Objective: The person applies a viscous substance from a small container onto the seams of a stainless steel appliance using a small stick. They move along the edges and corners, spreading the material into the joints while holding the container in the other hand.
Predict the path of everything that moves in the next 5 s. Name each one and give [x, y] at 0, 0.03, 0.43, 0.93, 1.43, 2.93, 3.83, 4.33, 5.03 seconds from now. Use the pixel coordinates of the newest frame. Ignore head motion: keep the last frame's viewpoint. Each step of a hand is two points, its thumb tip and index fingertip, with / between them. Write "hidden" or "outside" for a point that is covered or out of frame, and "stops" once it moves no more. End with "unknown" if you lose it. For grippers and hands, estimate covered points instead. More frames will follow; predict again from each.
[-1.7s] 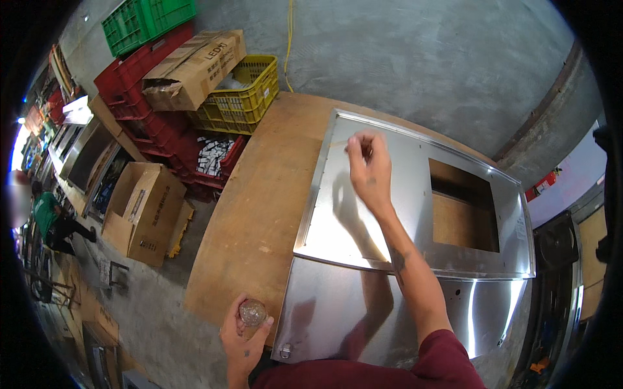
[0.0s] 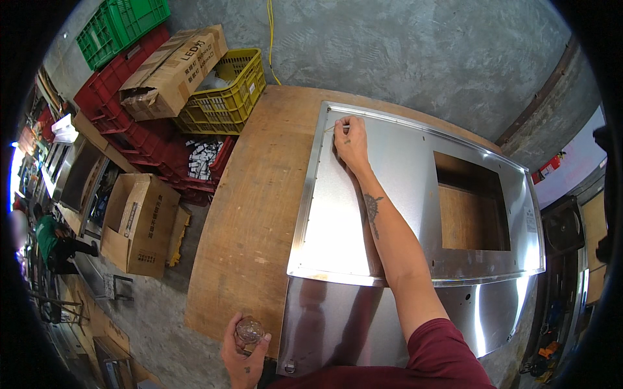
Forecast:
thin wooden applicator stick: [342, 126] [342, 127] [340, 120] [343, 110] [343, 110] [362, 118] [264, 333] [259, 337] hidden
right hand: [337, 122]/[340, 123] [337, 121]/[340, 122] [340, 114]/[344, 116] [339, 106]/[343, 108] [339, 107]/[342, 108] [357, 111]/[358, 115] [277, 337]/[272, 328] [270, 342]/[263, 334] [307, 223]/[310, 216]

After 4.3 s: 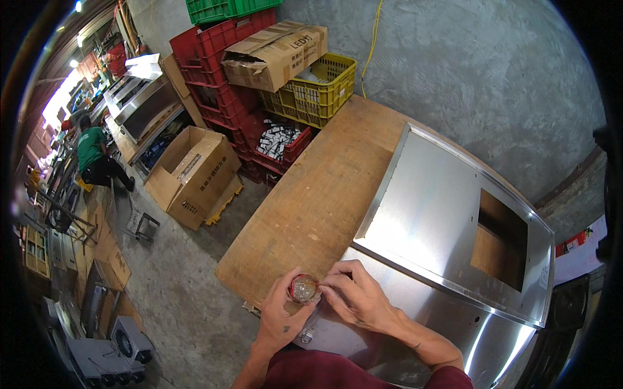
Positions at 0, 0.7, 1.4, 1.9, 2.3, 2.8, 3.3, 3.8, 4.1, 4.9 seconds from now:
small round container of paste: [303, 289] [293, 289] [276, 286] [279, 284] [284, 283] stops
thin wooden applicator stick: [316, 286] hidden hidden [419, 123] stops
left hand: [314, 301]/[297, 270] [307, 301]/[289, 271] [293, 292]/[274, 268] [295, 292]/[277, 267] [301, 289]/[281, 266] stops
right hand: [323, 294]/[323, 283] [390, 202]/[395, 197] [422, 127]/[425, 128] [418, 120]/[421, 120] stops

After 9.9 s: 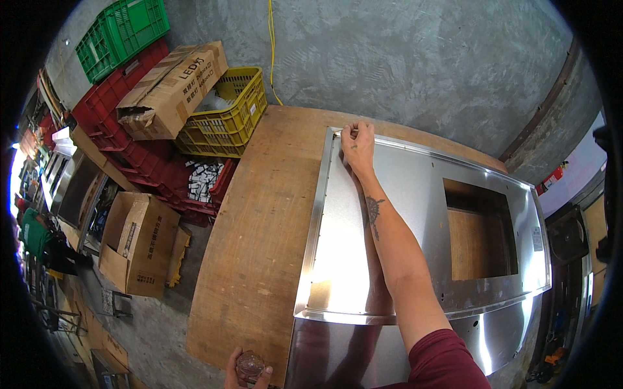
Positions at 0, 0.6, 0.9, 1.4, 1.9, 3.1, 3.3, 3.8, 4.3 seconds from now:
small round container of paste: [250, 367] [250, 367] [251, 367] [248, 368] [246, 368] outside outside hidden [521, 381]
thin wooden applicator stick: [347, 131] [347, 131] [346, 131] [348, 134] hidden outside outside hidden [543, 374]
left hand: [269, 369]/[240, 347] [269, 368]/[240, 347] [269, 369]/[240, 348] [268, 369]/[238, 348] [266, 370]/[236, 349] outside outside unknown
right hand: [345, 126]/[349, 127] [346, 126]/[350, 127] [345, 126]/[349, 126] [347, 131]/[352, 131] [353, 137]/[357, 140] outside unknown

